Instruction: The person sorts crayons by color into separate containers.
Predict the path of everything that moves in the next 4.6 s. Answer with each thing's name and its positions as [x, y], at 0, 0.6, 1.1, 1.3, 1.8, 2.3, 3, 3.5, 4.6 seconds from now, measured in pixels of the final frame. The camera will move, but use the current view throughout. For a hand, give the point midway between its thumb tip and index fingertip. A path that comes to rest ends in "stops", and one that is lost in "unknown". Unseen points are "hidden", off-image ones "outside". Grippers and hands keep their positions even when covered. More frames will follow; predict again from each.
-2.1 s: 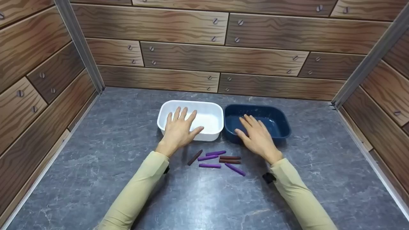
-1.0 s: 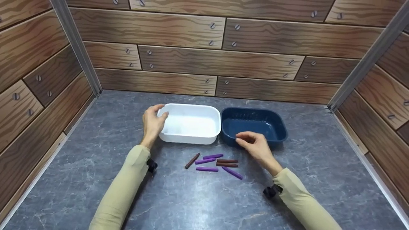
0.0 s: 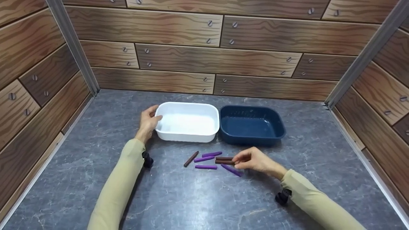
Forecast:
purple crayon: [231, 170] [231, 170] [230, 170] [230, 168] [225, 159] [215, 149] [201, 131] [196, 119] [192, 109]
right hand: [239, 166] [241, 175] [242, 172] [243, 170] [237, 162] [227, 152] [214, 135] [209, 123] [204, 112]

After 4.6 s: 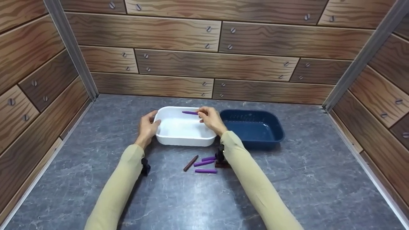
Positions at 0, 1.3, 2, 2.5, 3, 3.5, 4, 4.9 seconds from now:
purple crayon: [191, 113] [189, 113] [187, 121] stops
right hand: [204, 116] [202, 116] [201, 116] [200, 114] [201, 114] [207, 120] [215, 130] [222, 156]

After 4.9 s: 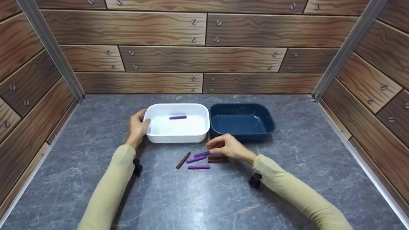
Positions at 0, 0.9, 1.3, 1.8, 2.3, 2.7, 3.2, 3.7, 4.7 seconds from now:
purple crayon: [204, 154] [204, 154] [204, 153] [200, 152] [195, 147] [190, 142] [185, 128] [180, 120] [178, 112]
right hand: [214, 151] [214, 154] [214, 153] [212, 151] [208, 146] [202, 142] [198, 129] [193, 123] [190, 115]

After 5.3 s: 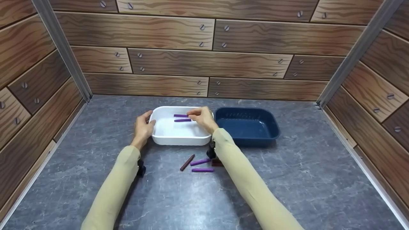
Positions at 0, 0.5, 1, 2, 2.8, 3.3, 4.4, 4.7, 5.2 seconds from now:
purple crayon: [183, 116] [183, 116] [184, 125] stops
right hand: [195, 119] [195, 119] [195, 118] [199, 116] [206, 129] [208, 140] [211, 161] stops

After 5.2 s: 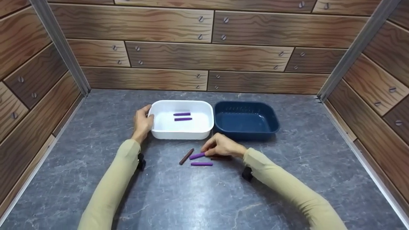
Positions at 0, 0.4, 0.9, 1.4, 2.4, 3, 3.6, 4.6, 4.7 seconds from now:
purple crayon: [199, 155] [199, 152] [198, 150] [197, 143] [189, 125] [184, 115] [184, 109] [183, 113] [182, 113]
right hand: [209, 155] [209, 153] [208, 151] [209, 144] [201, 127] [195, 118] [196, 112] [194, 116] [193, 117]

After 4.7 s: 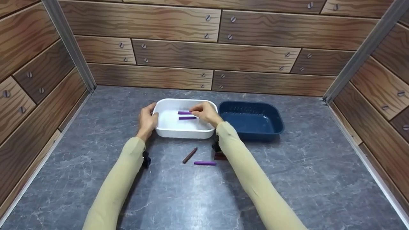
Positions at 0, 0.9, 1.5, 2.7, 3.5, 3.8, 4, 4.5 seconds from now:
purple crayon: [187, 112] [188, 121] stops
right hand: [198, 116] [198, 112] [203, 116] [214, 137] [217, 160] [216, 164] stops

